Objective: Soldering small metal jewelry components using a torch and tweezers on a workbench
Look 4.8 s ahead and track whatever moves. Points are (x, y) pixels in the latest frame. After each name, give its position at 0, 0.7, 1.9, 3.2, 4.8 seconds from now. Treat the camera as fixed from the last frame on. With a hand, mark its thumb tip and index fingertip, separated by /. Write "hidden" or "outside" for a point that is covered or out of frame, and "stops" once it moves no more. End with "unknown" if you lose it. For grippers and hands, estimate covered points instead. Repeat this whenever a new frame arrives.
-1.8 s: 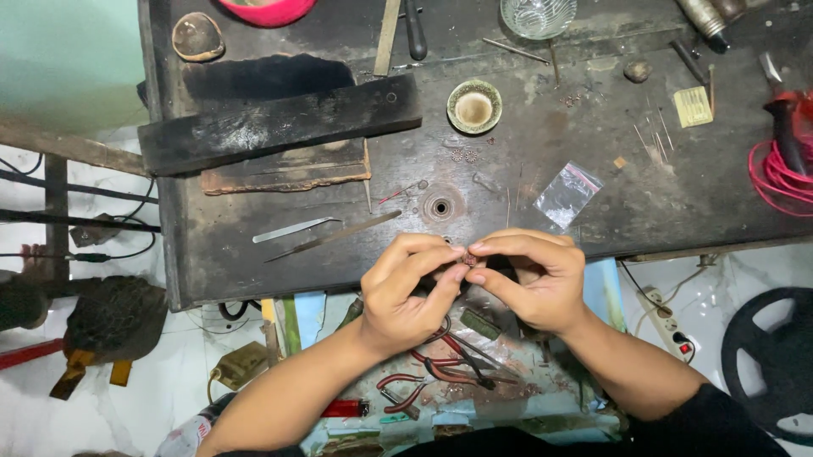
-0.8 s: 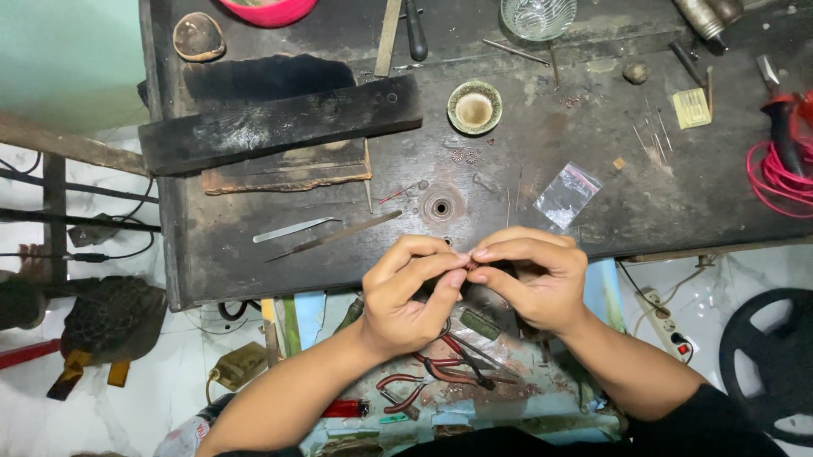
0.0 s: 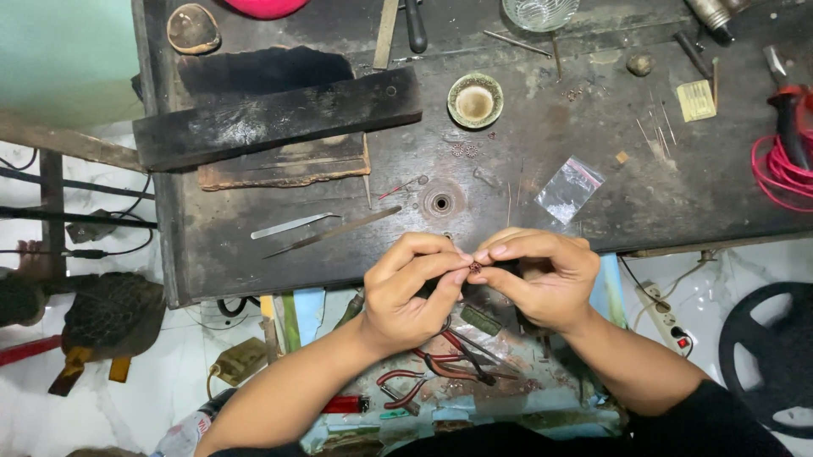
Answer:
small metal jewelry piece: (475, 267) (473, 262) (470, 259) (539, 184) hidden
small green ceramic bowl: (475, 100) (475, 100) (475, 100) (475, 100) (471, 235)
left hand: (461, 265)/(466, 263) (465, 261)/(467, 256) (457, 257)/(459, 252) (457, 233)/(454, 213) (497, 266)/(469, 205)
right hand: (471, 275)/(494, 259) (468, 272)/(480, 258) (466, 269)/(474, 253) (544, 189)/(550, 179) outside

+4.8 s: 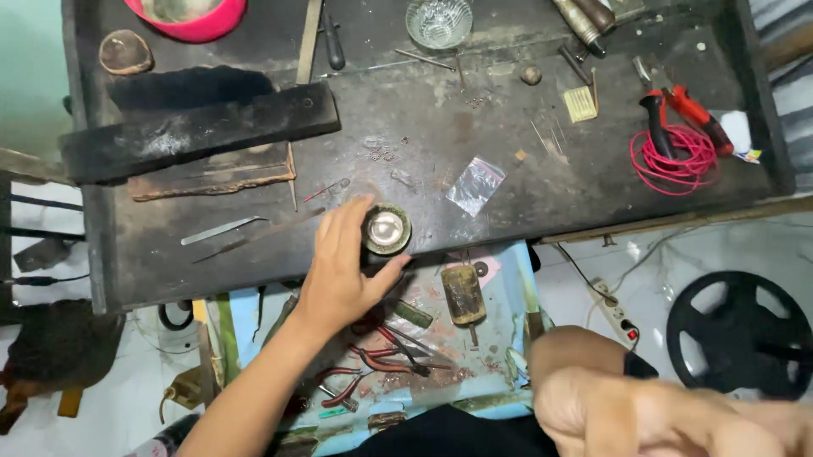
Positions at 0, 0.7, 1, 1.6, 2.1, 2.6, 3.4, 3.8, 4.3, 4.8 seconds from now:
small metal jewelry piece: hidden hidden hidden hidden (434, 196) (431, 196) (423, 194) (421, 194) (417, 198) (415, 201)
thin red-handled applicator: (323, 190) (323, 190) (323, 190) (317, 194) (352, 221) (367, 224) (372, 231) stops
long thin metal file: (258, 236) (258, 236) (241, 260) (240, 273) (269, 247) stops
left hand: (406, 256)/(373, 200) (315, 204)/(307, 195) (315, 198)/(310, 198) (301, 187)/(304, 192) (344, 223)/(347, 220) (347, 229)/(350, 217) (359, 236)/(360, 234) stops
right hand: outside (557, 252)/(552, 233) (563, 284)/(573, 262) outside (436, 205)/(439, 194) (433, 202)/(437, 188) (424, 199)/(426, 186) (422, 200)/(424, 187) (419, 202)/(421, 190) (417, 205)/(419, 195)

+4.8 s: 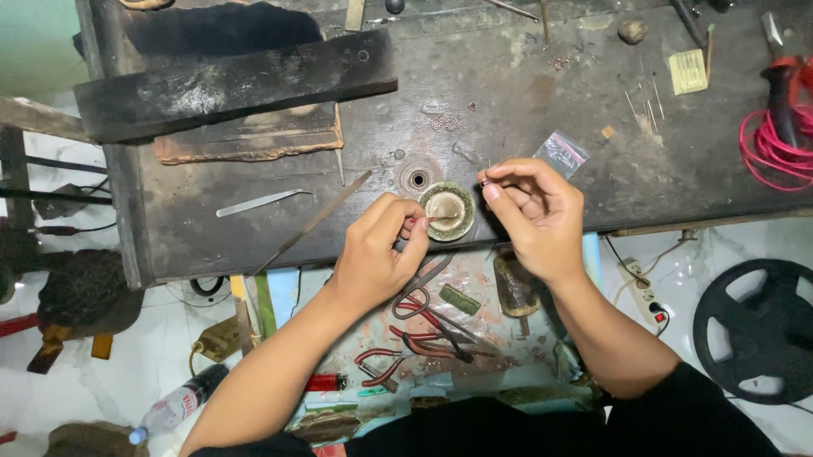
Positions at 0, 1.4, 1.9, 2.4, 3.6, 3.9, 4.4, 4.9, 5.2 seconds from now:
small metal jewelry piece: (485, 182) (478, 185) (462, 200) (457, 205) stops
thin red-handled applicator: (437, 218) (436, 218) (413, 206) (421, 207) stops
left hand: (422, 218)/(422, 220) (421, 219)/(421, 221) (397, 207)/(399, 211) (402, 209)/(404, 210) stops
right hand: (488, 186)/(491, 174) (483, 191)/(488, 179) (467, 208)/(472, 194) (462, 212)/(466, 200) (463, 212)/(466, 201) (460, 212)/(466, 202) stops

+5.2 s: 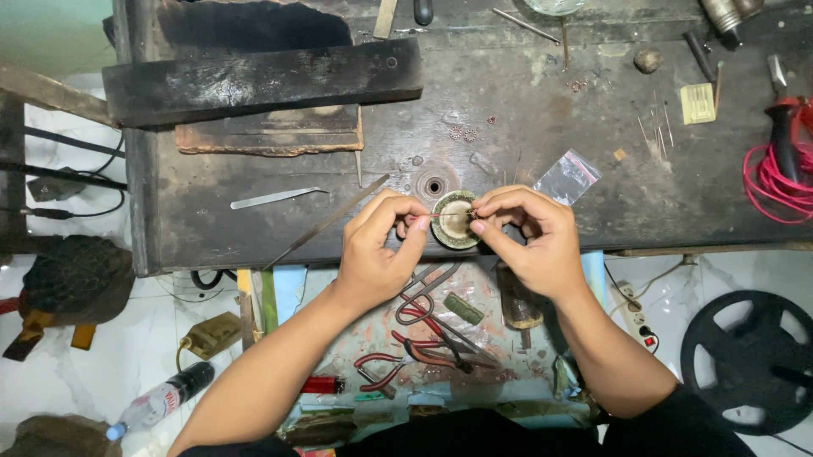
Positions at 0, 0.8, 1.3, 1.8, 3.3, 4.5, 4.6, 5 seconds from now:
small metal jewelry piece: (473, 215) (474, 214) (474, 214) (473, 215) (472, 215) (502, 187) stops
left hand: (425, 216)/(427, 214) (425, 215)/(427, 215) (423, 216)/(425, 215) (425, 217)/(427, 214) (423, 216)/(426, 214) (435, 223)/(437, 223) stops
right hand: (474, 222)/(481, 216) (474, 222)/(481, 216) (477, 220)/(482, 210) (478, 221)/(482, 209) (476, 221)/(481, 211) (506, 194)/(510, 183) stops

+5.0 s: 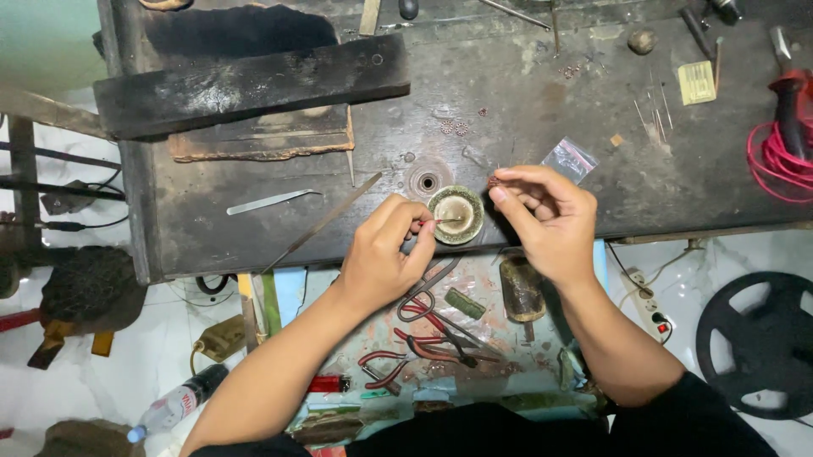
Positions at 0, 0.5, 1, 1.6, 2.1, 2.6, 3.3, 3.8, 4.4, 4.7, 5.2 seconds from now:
small metal jewelry piece: (493, 182) (488, 187) (487, 188) (485, 189) (483, 190) (484, 189) (468, 209) stops
left hand: (432, 221)/(432, 221) (436, 224)/(436, 226) (431, 222)/(431, 224) (431, 224)/(432, 226) (436, 223)/(436, 225) (437, 223)/(437, 225) (414, 216)/(414, 216) stops
right hand: (496, 190)/(501, 174) (491, 193)/(494, 177) (489, 193)/(491, 179) (487, 194)/(489, 180) (484, 195)/(487, 181) (487, 195)/(490, 181) (471, 212)/(471, 202) stops

